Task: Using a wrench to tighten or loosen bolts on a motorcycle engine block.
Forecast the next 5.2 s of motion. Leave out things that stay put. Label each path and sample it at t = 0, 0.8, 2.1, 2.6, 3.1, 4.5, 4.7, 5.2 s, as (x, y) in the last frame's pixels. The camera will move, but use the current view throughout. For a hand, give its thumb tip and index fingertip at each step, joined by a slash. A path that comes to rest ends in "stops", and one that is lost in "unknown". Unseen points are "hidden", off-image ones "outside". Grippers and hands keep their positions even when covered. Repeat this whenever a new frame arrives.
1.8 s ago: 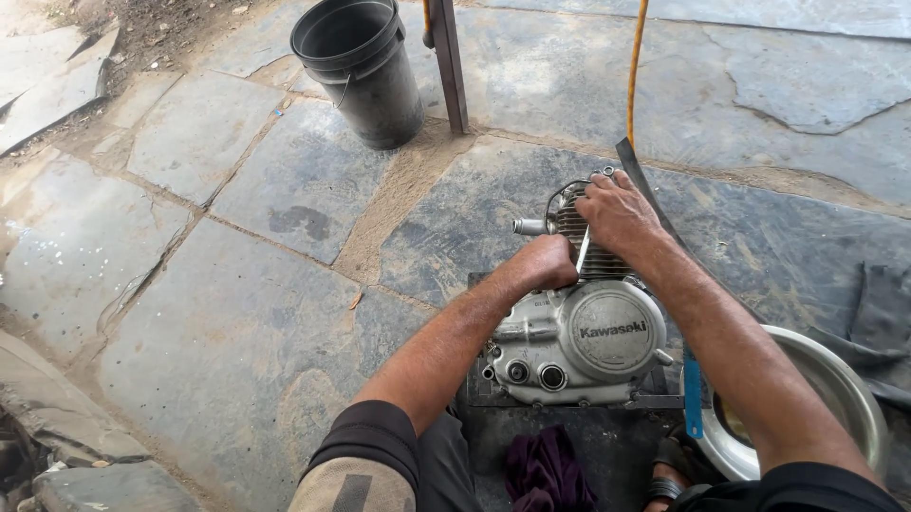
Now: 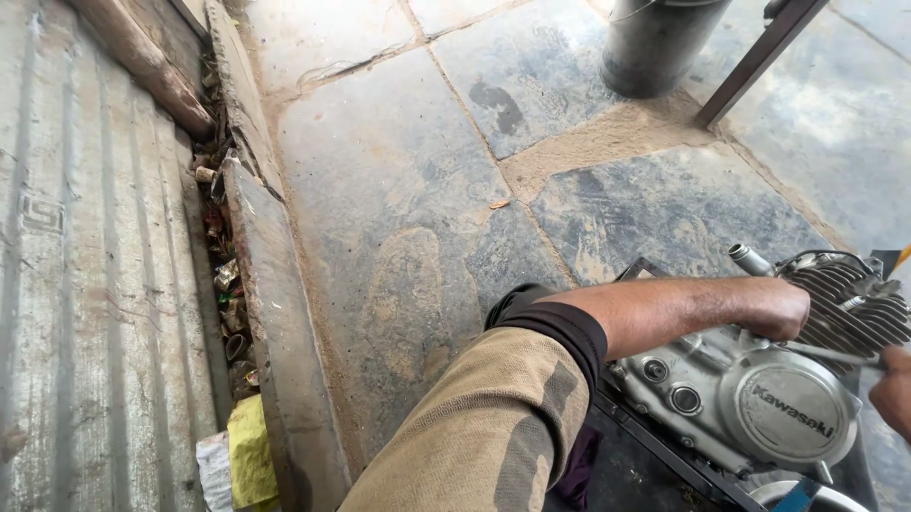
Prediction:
silver ring wrench: (851, 358) (828, 342) (809, 329) (810, 329) (811, 329) (814, 308) (828, 347) (840, 364)
left hand: (785, 333)/(778, 336) (762, 359)/(757, 355) (748, 345)/(747, 342) (755, 349)/(764, 354) (747, 348)/(746, 343) (761, 343)/(752, 335) (760, 340)/(758, 340) (765, 343)/(766, 342)
right hand: (884, 373)/(878, 384) (866, 341)/(863, 337) (845, 308)/(840, 300) (866, 406)/(859, 406) (858, 318)/(853, 311) (843, 306)/(840, 294) (883, 358)/(885, 355) (891, 379)/(883, 385)

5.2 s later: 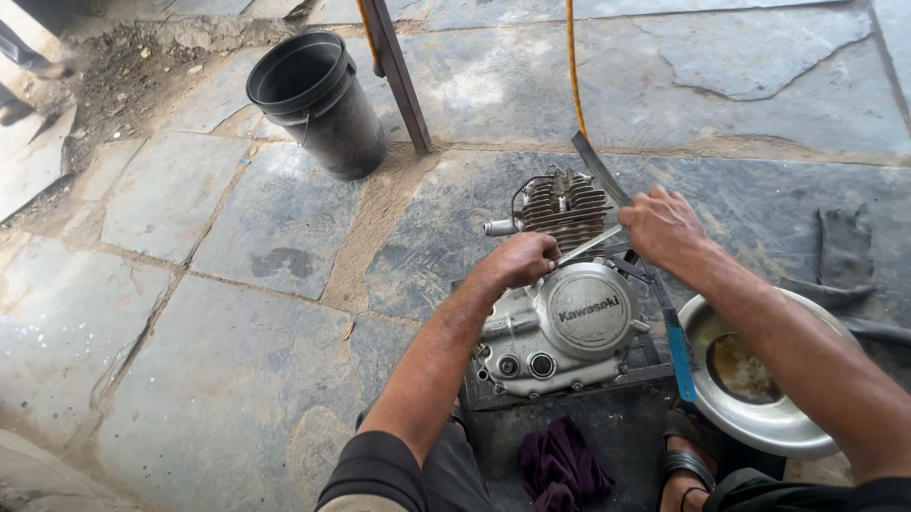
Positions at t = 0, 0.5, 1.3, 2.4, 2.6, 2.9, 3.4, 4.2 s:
silver ring wrench: (601, 238) (556, 224) (600, 256) (590, 233) (602, 255) (596, 226) (556, 224) (601, 251)
right hand: (630, 221)/(634, 227) (557, 196)/(553, 192) (643, 259)/(638, 259) (625, 215)/(623, 212) (642, 249)/(642, 249) (627, 205)/(629, 202) (571, 202)/(563, 193) (634, 244)/(639, 244)

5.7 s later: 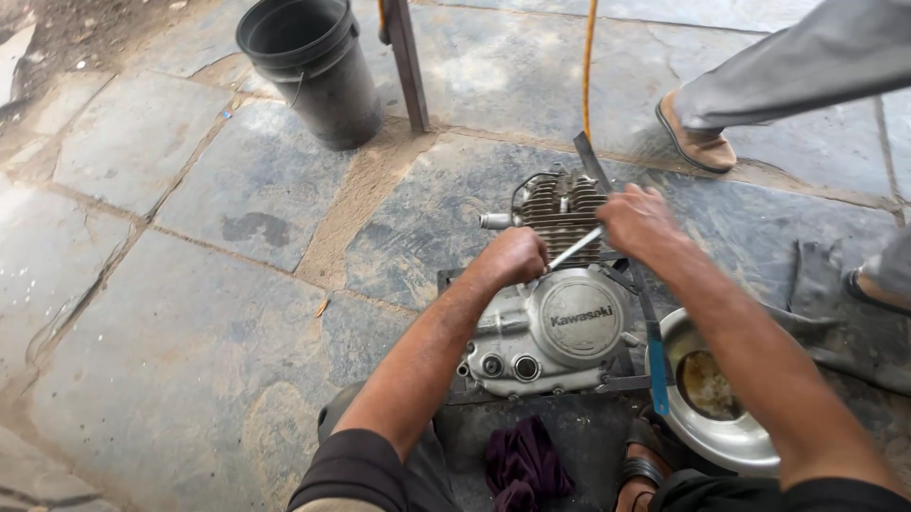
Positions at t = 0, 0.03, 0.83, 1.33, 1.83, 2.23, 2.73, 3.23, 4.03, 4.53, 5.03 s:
silver ring wrench: (585, 240) (584, 238) (588, 262) (561, 230) (586, 244) (588, 258) (541, 222) (591, 247) (581, 238) stops
right hand: (616, 228)/(608, 230) (611, 227)/(606, 229) (613, 262)/(624, 265) (577, 208)/(571, 206) (604, 248)/(619, 241) (612, 242)/(632, 248) (538, 180)/(536, 159) (613, 208)/(627, 227) (578, 178)/(598, 188) (583, 171)/(604, 190) (573, 182)/(599, 197)

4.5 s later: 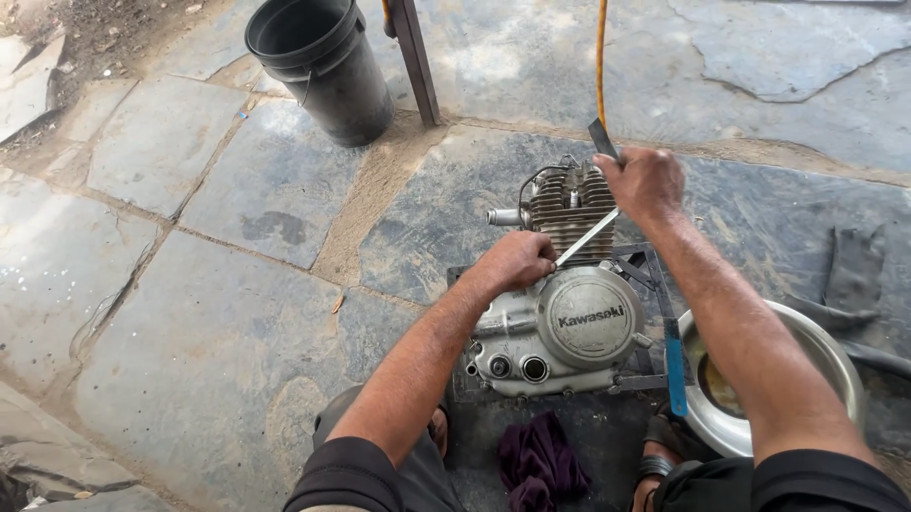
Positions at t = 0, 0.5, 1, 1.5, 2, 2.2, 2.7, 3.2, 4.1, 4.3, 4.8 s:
silver ring wrench: (595, 230) (594, 233) (602, 254) (592, 225) (578, 223) (576, 226) (574, 227) (573, 233) (605, 252) (591, 259) (552, 228)
left hand: (554, 266)/(551, 263) (553, 271)/(555, 263) (554, 267)/(557, 265) (553, 268)/(553, 264) (550, 269)/(553, 263) (549, 266)/(551, 263) (543, 266)/(547, 262) (533, 261)/(540, 257) (566, 258)/(564, 255) (532, 254)/(531, 251) (517, 253)/(518, 258)
right hand: (596, 160)/(619, 179) (585, 172)/(614, 187) (608, 229)/(635, 238) (578, 162)/(605, 174) (556, 197)/(583, 189) (558, 216)/(585, 191) (551, 213)/(586, 191) (558, 211)/(607, 222) (602, 246)/(633, 242) (607, 250)/(640, 242) (551, 216)/(581, 211)

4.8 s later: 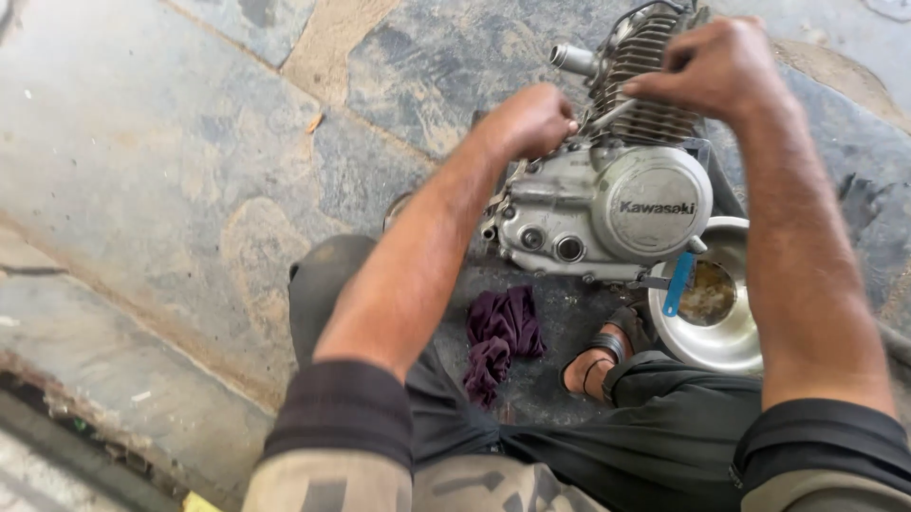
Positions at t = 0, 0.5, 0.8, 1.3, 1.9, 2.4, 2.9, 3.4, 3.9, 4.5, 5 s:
silver ring wrench: (623, 108) (596, 87) (590, 90) (626, 120) (639, 109) (606, 55) (604, 61) (655, 110) (588, 67) (608, 68) (585, 67)
left hand: (571, 131)/(566, 138) (543, 107)/(546, 118) (560, 137)/(561, 133) (565, 146)/(570, 147) (569, 146)/(568, 148) (573, 138)/(568, 135) (584, 146)/(575, 146) stops
right hand: (631, 92)/(666, 94) (599, 41)/(608, 51) (598, 39)/(608, 57) (635, 93)/(659, 116) (640, 137)/(632, 121) (593, 78)/(593, 84) (599, 90)/(588, 84) (625, 140)/(629, 138) (590, 111)/(580, 101) (599, 120)/(590, 108) (586, 113)/(577, 104)

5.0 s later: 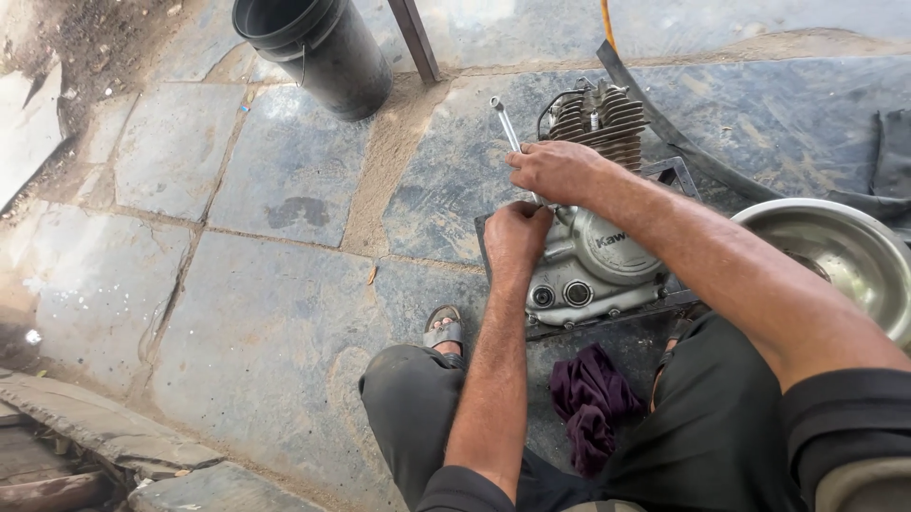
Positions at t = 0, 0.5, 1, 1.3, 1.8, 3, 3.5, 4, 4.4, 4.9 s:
silver ring wrench: (518, 152) (590, 157) (555, 151) (575, 151) (519, 150) (521, 143) (553, 147) (502, 149) (557, 156) (498, 152)
left hand: (545, 212)/(540, 213) (547, 210)/(545, 210) (546, 209)/(543, 210) (544, 206)/(546, 207) (536, 215)/(534, 212) (518, 205)/(516, 208) (528, 204)/(524, 203) (522, 210)/(520, 212) (526, 207)/(528, 204) (521, 209)/(522, 212)
right hand: (537, 182)/(527, 178) (584, 186)/(572, 185) (561, 181)/(559, 171) (576, 189)/(573, 174) (542, 181)/(524, 177) (529, 179)/(523, 176) (557, 179)/(554, 171) (521, 183)/(515, 183) (553, 185)/(547, 180) (520, 185)/(511, 184)

